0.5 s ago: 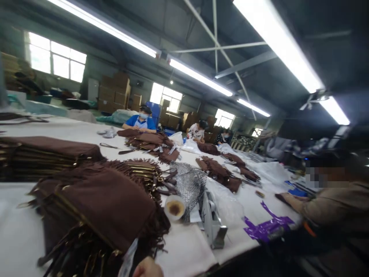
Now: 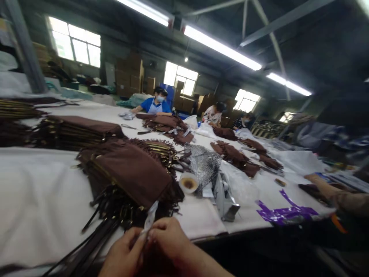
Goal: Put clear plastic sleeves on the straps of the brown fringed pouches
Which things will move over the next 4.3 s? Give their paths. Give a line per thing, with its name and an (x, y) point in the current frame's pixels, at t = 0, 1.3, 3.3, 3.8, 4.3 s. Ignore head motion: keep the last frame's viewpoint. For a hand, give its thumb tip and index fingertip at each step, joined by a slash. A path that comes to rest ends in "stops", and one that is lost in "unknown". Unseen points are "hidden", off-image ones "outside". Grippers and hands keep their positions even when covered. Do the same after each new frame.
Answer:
brown fringed pouch: (138, 172) (138, 172) (138, 172) (147, 172) (144, 178)
long clear plastic sleeve: (149, 221) (146, 237) (192, 219) (195, 209) (195, 209)
left hand: (150, 236)/(147, 245) (147, 248)/(147, 262) (170, 219)/(166, 222) (185, 201)/(179, 206) (159, 190)/(150, 203)
right hand: (150, 240)/(145, 243) (148, 247)/(144, 249) (199, 232)/(197, 220) (175, 216)/(170, 210) (175, 212)/(172, 219)

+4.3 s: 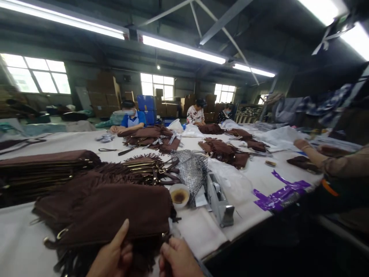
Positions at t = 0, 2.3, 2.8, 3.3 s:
brown fringed pouch: (118, 212) hidden hidden (125, 207)
small translucent white wrapper: hidden (232, 180) (230, 205) (165, 255)
right hand: (159, 243)/(159, 252) (229, 177)/(230, 179) (240, 212)/(237, 216) (173, 262)/(174, 269)

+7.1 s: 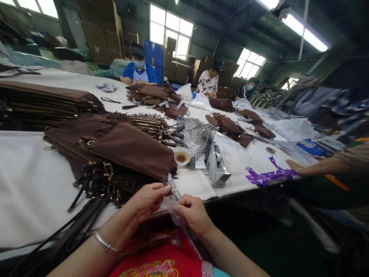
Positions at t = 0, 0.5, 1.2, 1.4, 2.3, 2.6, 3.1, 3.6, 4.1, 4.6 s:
small translucent white wrapper: (175, 209) (173, 212) (175, 212) (173, 209) (171, 214) (171, 215) (170, 211) (170, 214) (164, 204) (161, 204)
left hand: (172, 186)/(163, 194) (170, 188)/(164, 196) (169, 190)/(167, 198) (168, 189)/(164, 198) (168, 192)/(163, 201) (169, 192)/(162, 201) (163, 184)/(164, 190) (165, 183)/(162, 186) (162, 185)/(160, 190) (163, 189)/(162, 198)
right hand: (175, 208)/(178, 211) (172, 207)/(174, 211) (173, 207)/(177, 211) (173, 208)/(177, 212) (169, 207)/(173, 210) (169, 207)/(172, 209) (167, 200)/(168, 205) (166, 199)/(167, 210) (164, 188)/(164, 197) (162, 190)/(162, 194)

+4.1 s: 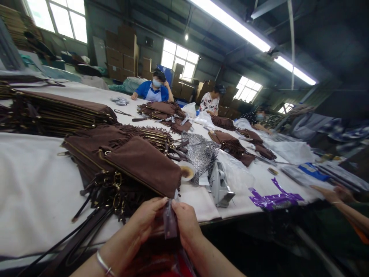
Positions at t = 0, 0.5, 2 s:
left hand: (170, 199)/(167, 204) (169, 204)/(167, 214) (165, 205)/(163, 216)
right hand: (172, 202)/(170, 212) (168, 205)/(167, 209) (163, 206)/(166, 208)

